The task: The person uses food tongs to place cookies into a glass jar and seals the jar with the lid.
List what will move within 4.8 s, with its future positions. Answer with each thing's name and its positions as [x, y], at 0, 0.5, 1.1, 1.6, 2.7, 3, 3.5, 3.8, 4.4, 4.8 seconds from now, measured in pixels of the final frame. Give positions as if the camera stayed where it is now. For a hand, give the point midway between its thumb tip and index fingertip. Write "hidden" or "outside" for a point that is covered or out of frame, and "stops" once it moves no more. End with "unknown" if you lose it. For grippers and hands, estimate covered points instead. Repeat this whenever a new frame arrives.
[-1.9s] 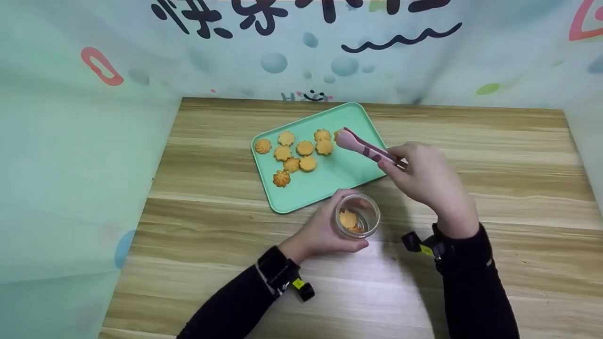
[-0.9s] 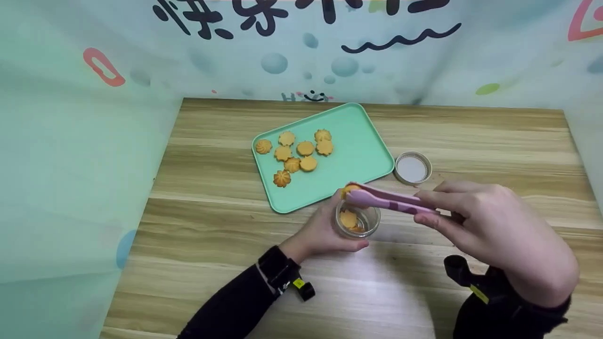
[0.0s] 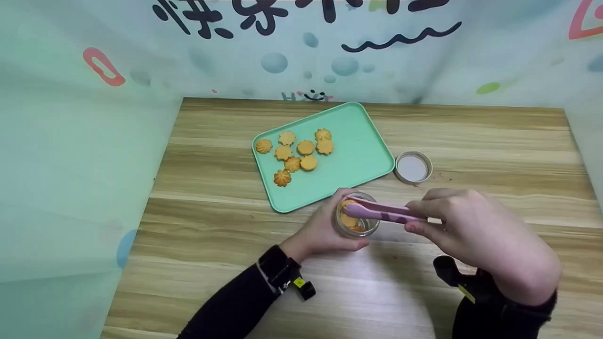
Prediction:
pink food tongs: [388, 214] [386, 214] [386, 215] [387, 218] [382, 165] [372, 153] [352, 153] stops
right hand: [405, 218] [402, 219] [402, 221] [404, 222] [395, 172] [384, 158] [362, 159] [362, 160] [359, 161] [356, 159]

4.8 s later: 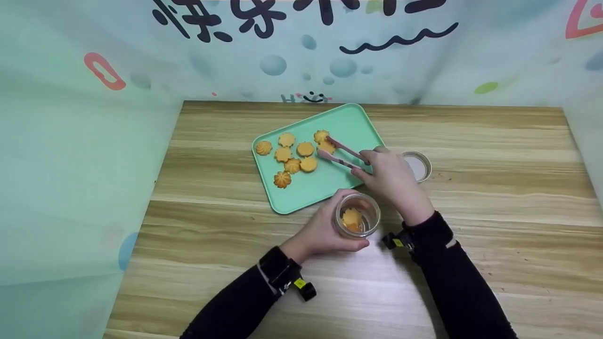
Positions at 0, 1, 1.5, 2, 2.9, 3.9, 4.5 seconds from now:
pink food tongs: [347, 156] [363, 148] [395, 183] [402, 213] [395, 220] [395, 220] [392, 191]
golden flower-shaped cookie: [327, 148] [339, 138] [354, 174] [358, 209] [358, 216] [352, 220] [352, 220]
right hand: [355, 160] [374, 158] [409, 186] [419, 212] [412, 219] [410, 220] [409, 194]

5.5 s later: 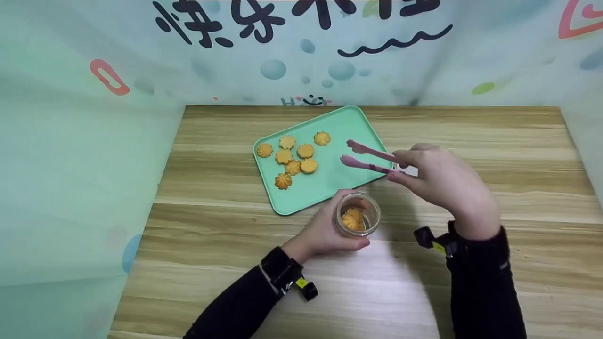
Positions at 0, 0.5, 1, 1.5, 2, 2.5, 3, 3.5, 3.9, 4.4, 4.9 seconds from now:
pink food tongs: [376, 161] [357, 152] [351, 145] [344, 141] [348, 153] [370, 164] [381, 164] [406, 182] [405, 208] [399, 213] [394, 219]
golden swirl cookie: [322, 138] [322, 138] [322, 138] [321, 137] [326, 151] [345, 161] [352, 160] [361, 175] [360, 202] [357, 209] [354, 216]
right hand: [388, 167] [367, 155] [360, 147] [351, 144] [359, 155] [382, 167] [392, 167] [424, 185] [424, 208] [416, 214] [409, 218]

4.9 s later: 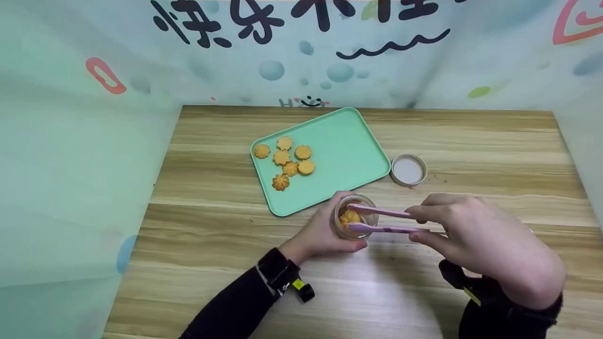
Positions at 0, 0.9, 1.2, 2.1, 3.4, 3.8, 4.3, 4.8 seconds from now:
pink food tongs: [391, 221] [391, 218] [390, 219] [379, 179] [327, 161] [326, 164] [331, 165] [361, 167]
round golden cookie: [306, 168] [306, 168] [306, 168] [306, 168] [306, 168] [305, 165] [305, 167] [327, 165]
right hand: [407, 221] [405, 217] [406, 217] [393, 182] [338, 158] [338, 160] [342, 162] [370, 166]

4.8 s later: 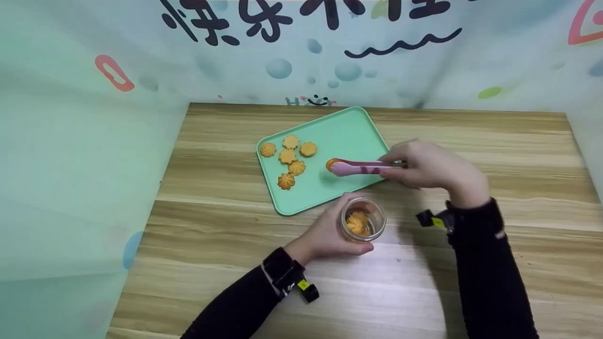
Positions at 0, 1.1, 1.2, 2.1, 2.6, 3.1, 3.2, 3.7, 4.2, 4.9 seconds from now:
pink food tongs: [367, 168] [408, 210] [407, 213] [393, 219] [391, 220] [394, 218] [395, 218] [401, 214] [382, 176] [342, 148]
round golden cookie: [334, 165] [367, 202] [366, 205] [356, 216] [354, 218] [357, 223] stops
right hand: [377, 167] [429, 215] [427, 217] [412, 224] [409, 224] [412, 222] [414, 220] [419, 218] [397, 182] [350, 144]

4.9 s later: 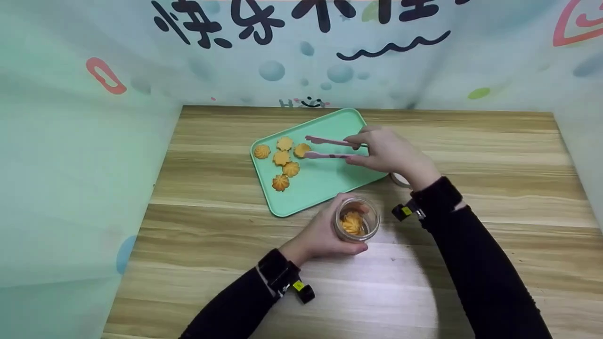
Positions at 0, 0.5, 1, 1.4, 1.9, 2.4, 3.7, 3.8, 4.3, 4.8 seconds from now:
pink food tongs: [335, 149] [322, 152] [329, 148] [354, 154] [391, 169] [397, 196] [388, 213] [389, 213] [393, 211] [389, 196]
round golden cookie: [301, 151] [303, 149] [306, 141] [325, 150] [358, 161] [362, 189] [354, 221] stops
right hand: [343, 145] [329, 148] [337, 146] [364, 151] [406, 171] [412, 195] [402, 210] [402, 210] [406, 209] [404, 196]

